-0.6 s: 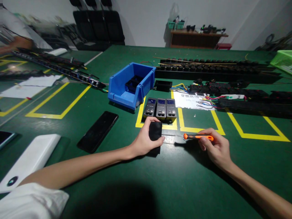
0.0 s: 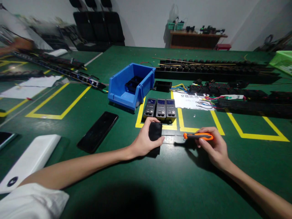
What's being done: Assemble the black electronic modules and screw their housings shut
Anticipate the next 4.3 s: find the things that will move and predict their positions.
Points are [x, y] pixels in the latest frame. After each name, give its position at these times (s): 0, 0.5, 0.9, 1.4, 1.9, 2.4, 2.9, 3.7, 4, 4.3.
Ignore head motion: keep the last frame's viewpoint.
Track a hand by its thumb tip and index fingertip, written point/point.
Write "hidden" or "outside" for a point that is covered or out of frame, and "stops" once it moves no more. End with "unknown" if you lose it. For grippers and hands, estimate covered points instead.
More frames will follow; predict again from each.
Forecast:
right hand: [200, 139]/[201, 134] [200, 137]/[199, 137] [198, 138]/[197, 134] [199, 137]/[198, 135] [198, 135]/[197, 143] [199, 137]/[198, 135] [198, 137]/[196, 137] [197, 137]/[198, 137] [197, 139]/[199, 134] [197, 139]/[197, 135]

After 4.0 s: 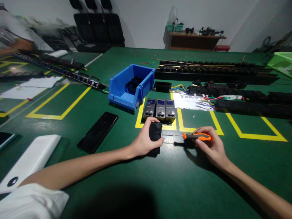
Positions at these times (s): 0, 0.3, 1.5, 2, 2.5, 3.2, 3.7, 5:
right hand: [196, 139]/[198, 134] [196, 139]/[197, 135] [196, 137]/[197, 138] [196, 138]/[197, 136] [197, 138]/[196, 138] [197, 138]/[195, 139] [196, 140]/[197, 136] [195, 140]/[195, 139]

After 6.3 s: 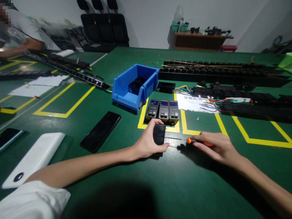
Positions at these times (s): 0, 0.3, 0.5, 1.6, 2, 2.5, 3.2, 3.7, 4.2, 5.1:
black electronic module: [159, 136] [160, 137] [159, 137] [160, 138] [159, 136] [161, 137] [160, 136] [162, 139] [159, 136] [168, 145]
orange and black screwdriver: [192, 141] [193, 141] [192, 141] [191, 146] [192, 141] [193, 144] [192, 142] [193, 146] [195, 134] hidden
left hand: [168, 143]/[164, 125] [167, 143]/[165, 125] [167, 142]/[165, 125] [167, 143]/[166, 126] [167, 140]/[165, 124] [167, 142]/[166, 126] [167, 140]/[166, 125] [168, 145]/[168, 127] [168, 140]/[164, 124] [169, 163]/[169, 133]
right hand: [196, 144]/[190, 141] [193, 139]/[193, 148] [192, 141]/[191, 144] [188, 147]/[190, 152] [193, 144]/[189, 139] [190, 147]/[192, 151] [194, 146]/[191, 144] [190, 148]/[197, 152] [193, 138]/[192, 137] [180, 156]/[175, 139]

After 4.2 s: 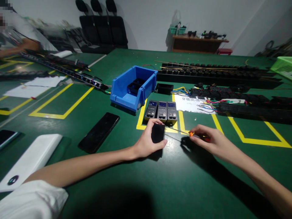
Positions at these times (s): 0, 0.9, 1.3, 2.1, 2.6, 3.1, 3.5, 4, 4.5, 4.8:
black electronic module: [158, 136] [167, 145] [167, 146] [171, 140] [167, 136] [168, 136] [168, 138] stops
orange and black screwdriver: [193, 134] hidden hidden hidden [177, 152] stops
left hand: [166, 141]/[163, 125] [167, 163]/[167, 133] [168, 170]/[173, 129] [169, 153]/[170, 131] [169, 145]/[164, 129] [168, 146]/[163, 128] [169, 147]/[165, 130] stops
right hand: [191, 138]/[190, 137] [178, 156]/[174, 139] [172, 157]/[169, 137] [185, 147]/[183, 131] [177, 142]/[178, 125] [178, 142]/[178, 126] [176, 144]/[178, 127] [175, 147]/[179, 130] [176, 145]/[180, 128] [181, 142]/[179, 127]

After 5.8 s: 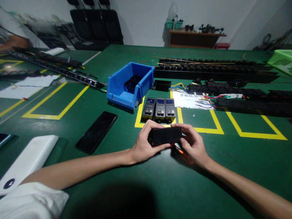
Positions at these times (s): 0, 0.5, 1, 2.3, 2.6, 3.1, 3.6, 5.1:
black electronic module: [166, 136] [166, 136] [168, 132] [172, 136] [172, 136] [172, 138] [166, 128] [155, 130]
left hand: [169, 147]/[163, 128] [169, 146]/[163, 128] [169, 140]/[163, 125] [172, 150]/[171, 126] [171, 147]/[172, 128] [171, 149]/[172, 129] [166, 137]/[163, 125] [161, 129]/[158, 120]
right hand: [180, 137]/[176, 127] [178, 138]/[175, 127] [176, 138]/[179, 121] [180, 133]/[181, 124] [180, 134]/[179, 125] [178, 139]/[179, 128] [185, 124]/[183, 124] [179, 153]/[179, 151]

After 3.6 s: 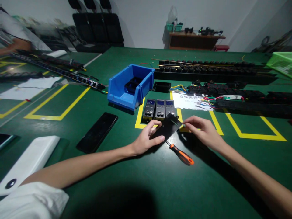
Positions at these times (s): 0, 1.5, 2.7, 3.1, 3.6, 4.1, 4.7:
black electronic module: [166, 129] [155, 131] [155, 136] [156, 134] [158, 137] stops
orange and black screwdriver: [175, 150] [175, 151] [188, 141] [187, 141] [187, 145] [188, 145] [185, 143]
left hand: [166, 138]/[163, 126] [161, 130]/[158, 121] [161, 129]/[158, 121] [166, 140]/[159, 121] [165, 142]/[161, 124] stops
right hand: [185, 125]/[183, 125] [178, 154]/[179, 152] [189, 143]/[187, 141] [189, 143]/[188, 142] [185, 144]/[179, 143] [187, 149]/[180, 143] [193, 151]/[183, 146]

